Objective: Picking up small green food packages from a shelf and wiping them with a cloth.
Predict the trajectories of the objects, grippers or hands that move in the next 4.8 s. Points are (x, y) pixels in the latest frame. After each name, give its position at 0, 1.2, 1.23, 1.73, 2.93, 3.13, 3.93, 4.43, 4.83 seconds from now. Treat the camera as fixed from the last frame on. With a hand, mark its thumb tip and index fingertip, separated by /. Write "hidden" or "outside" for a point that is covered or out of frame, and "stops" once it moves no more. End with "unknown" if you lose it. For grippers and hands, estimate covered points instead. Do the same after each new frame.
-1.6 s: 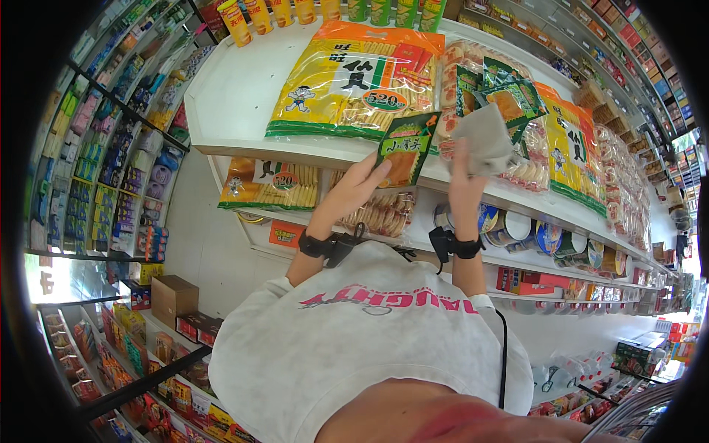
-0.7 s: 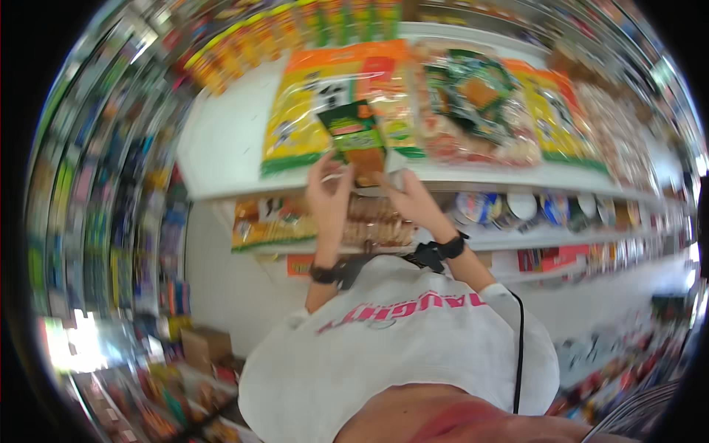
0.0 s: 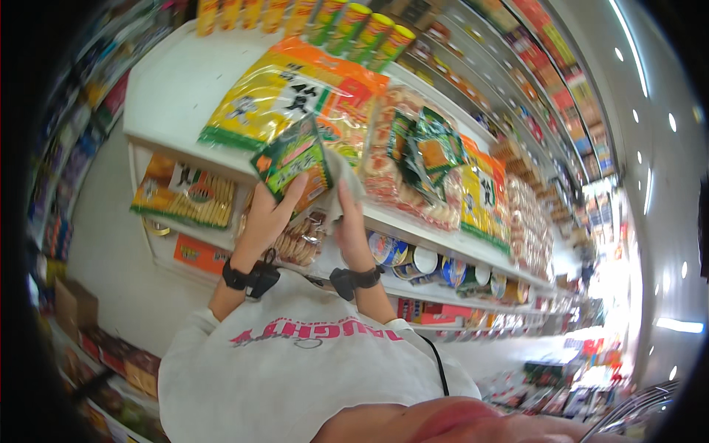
grey cloth: (343, 183) (348, 189) (349, 189) (379, 158) (446, 155) (427, 161) (422, 164) (424, 162) (416, 164)
small green snack packet: (295, 164) (315, 145) (317, 143) (326, 132) stops
left hand: (302, 177)/(300, 163) (314, 168)/(317, 161) (317, 170)/(318, 162) (318, 148)/(311, 118) (336, 169)/(336, 144) (343, 182)/(346, 164) (337, 177)/(340, 169) (343, 180)/(347, 170) (385, 192)/(403, 167)
right hand: (333, 184)/(334, 167) (330, 187)/(331, 173) (331, 187)/(332, 172) (366, 162)/(377, 148) (431, 162)/(443, 153) (415, 169)/(439, 154) (418, 174)/(436, 157) (416, 172)/(438, 157) (412, 180)/(427, 166)

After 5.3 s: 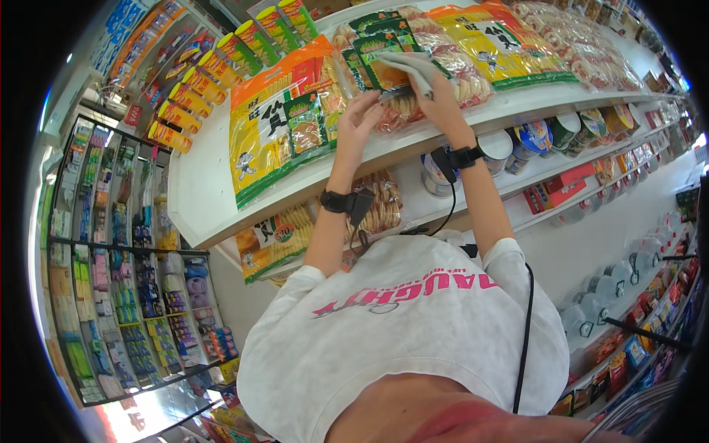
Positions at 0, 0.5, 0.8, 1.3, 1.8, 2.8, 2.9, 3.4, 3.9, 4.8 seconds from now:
grey cloth: (412, 70) (392, 106) (367, 107) (325, 131) (338, 119) (374, 130) (365, 127) (319, 167) (307, 140) (350, 156)
small green snack packet: (383, 64) (368, 74) (340, 78) (283, 130) (307, 155) (303, 142) (294, 133) (292, 154) (291, 173) (285, 165)
left hand: (382, 106)/(378, 91) (378, 105)/(379, 92) (357, 119)/(362, 97) (308, 149)/(322, 123) (352, 157)/(332, 131) (314, 149)/(283, 136) (318, 153)/(283, 133) (310, 171)/(325, 150) (298, 164)/(307, 140) (276, 161)/(288, 147)
right hand: (413, 77)/(404, 55) (403, 121)/(389, 92) (368, 127)/(357, 95) (329, 149)/(311, 122) (336, 133)/(322, 111) (347, 144)/(346, 134) (341, 141)/(337, 129) (313, 174)/(307, 158) (324, 164)/(299, 135) (332, 166)/(328, 155)

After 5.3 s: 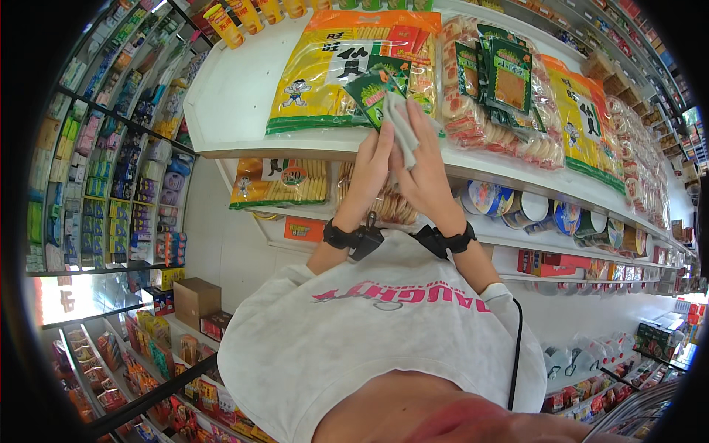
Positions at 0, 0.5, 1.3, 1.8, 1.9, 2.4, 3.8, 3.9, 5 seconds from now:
grey cloth: (401, 127) (426, 133) (385, 130) (412, 120) (437, 115) (499, 100) (403, 115) (391, 136) (428, 138)
small green snack packet: (376, 102) (389, 104) (404, 74) (389, 80) (387, 81) (370, 100) stops
small green snack packet: (511, 76) (511, 76) (511, 76) (511, 76) (511, 76) (511, 73) (407, 90) (396, 93) (382, 123)
left hand: (383, 122)/(401, 131) (392, 130)/(387, 119) (370, 121)/(372, 87) (385, 114)/(370, 91) (390, 115)/(369, 88) (410, 125)/(410, 112) (376, 122)/(400, 116) (365, 118)/(393, 105) (349, 116)/(377, 108)
right hand: (396, 146)/(400, 109) (411, 132)/(413, 123) (398, 149)/(391, 107) (406, 131)/(409, 108) (428, 119)/(432, 101) (491, 107)/(512, 84) (390, 136)/(398, 90) (381, 162)/(378, 115) (427, 123)/(418, 118)

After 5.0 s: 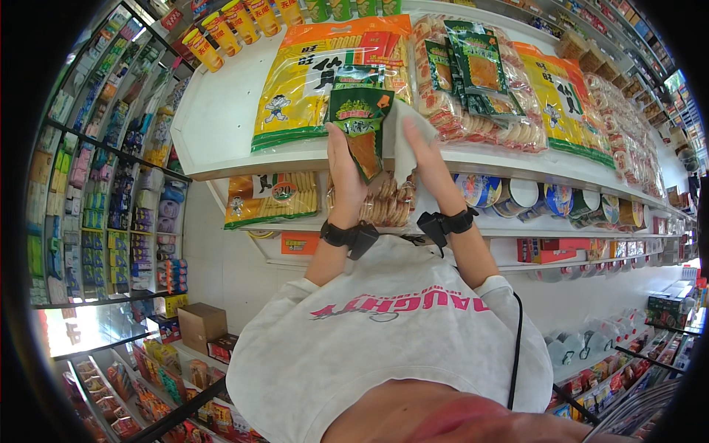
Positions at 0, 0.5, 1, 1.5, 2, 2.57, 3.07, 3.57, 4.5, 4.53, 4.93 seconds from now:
grey cloth: (408, 137) (396, 131) (428, 122) (414, 141) (380, 117) (377, 129) (428, 122) (448, 110) (371, 115) stops
small green snack packet: (361, 127) (373, 102) (391, 130) (371, 131) (369, 108) (335, 123) (370, 120) (346, 119) (357, 85) stops
left hand: (329, 123)/(355, 114) (360, 127)/(370, 101) (380, 132)/(385, 114) (353, 126)/(362, 110) (352, 133)/(371, 114) (343, 138)/(337, 122) (380, 133)/(375, 125) (364, 131)/(364, 125) (360, 118)/(364, 100) (360, 122)/(364, 103) (352, 114)/(358, 95)
right hand: (405, 122)/(396, 119) (387, 134)/(393, 107) (409, 117)/(421, 95) (392, 140)/(393, 128) (382, 131)/(387, 98) (364, 134)/(364, 114) (416, 120)/(415, 111) (439, 116)/(438, 106) (387, 131)/(381, 100) (383, 139)/(372, 102) (379, 134)/(365, 99)

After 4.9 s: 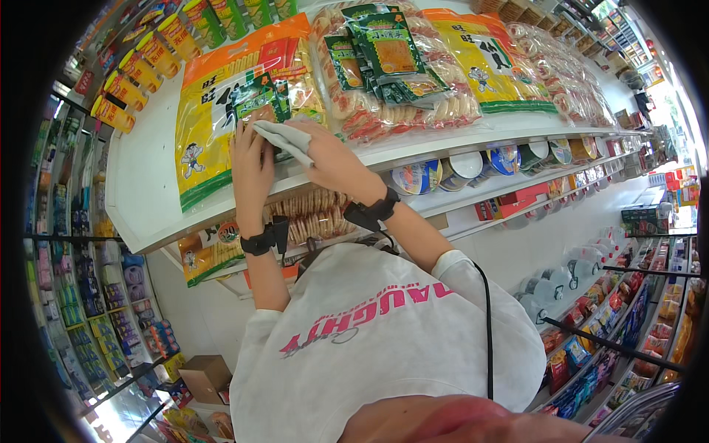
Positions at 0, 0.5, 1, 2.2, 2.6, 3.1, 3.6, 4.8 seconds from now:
grey cloth: (285, 140) (394, 70) (388, 84) (400, 110) (372, 132) (340, 157) (313, 135) (294, 175)
small green snack packet: (257, 109) (255, 123) stops
small green snack packet: (391, 47) (390, 43) (382, 53) (338, 89) (283, 134) (259, 162) (306, 163) (265, 127)
left hand: (266, 141)/(267, 119) (340, 132)/(341, 109) (363, 136)/(357, 105) (337, 135)/(339, 120) (300, 140)/(299, 126) (283, 179)/(271, 154) (276, 167)/(304, 128) (260, 148)/(275, 126)
right hand: (299, 156)/(273, 125) (386, 82)/(397, 54) (387, 93)/(389, 71) (396, 119)/(387, 90) (363, 132)/(361, 115) (323, 181)/(319, 145) (296, 163)/(289, 112) (299, 177)/(285, 138)

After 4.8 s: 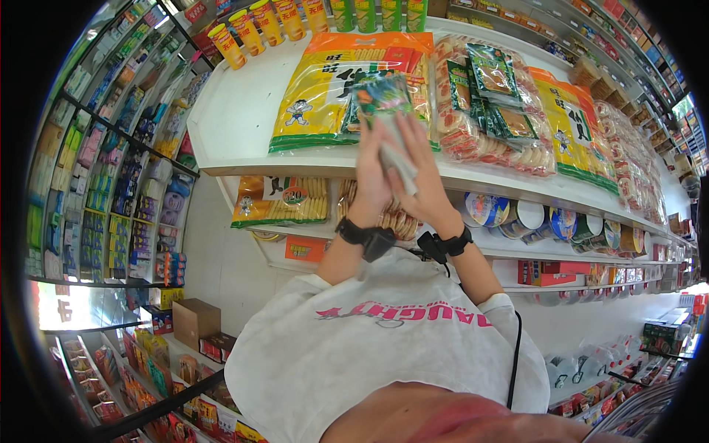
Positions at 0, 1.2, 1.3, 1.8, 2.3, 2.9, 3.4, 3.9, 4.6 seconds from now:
grey cloth: (395, 155) (437, 135) (416, 148) (459, 133) (442, 138) (438, 136) (375, 160) (429, 138) (378, 133)
small green snack packet: (384, 107) (410, 108) (392, 97) (420, 132) (417, 125) (381, 115) (353, 109) (382, 103) (377, 97)
left hand: (374, 123)/(389, 112) (394, 137)/(413, 111) (387, 130)/(406, 108) (419, 146)/(421, 140) (419, 149)/(413, 116) (423, 178)/(434, 152) (349, 117)/(346, 103) (378, 121)/(369, 100) (363, 121)/(351, 90)
right hand: (398, 159)/(400, 122) (417, 145)/(429, 116) (405, 155)/(421, 117) (440, 123)/(441, 115) (425, 144)/(433, 116) (425, 136)/(426, 120) (381, 174)/(364, 150) (413, 142)/(417, 125) (393, 151)/(384, 116)

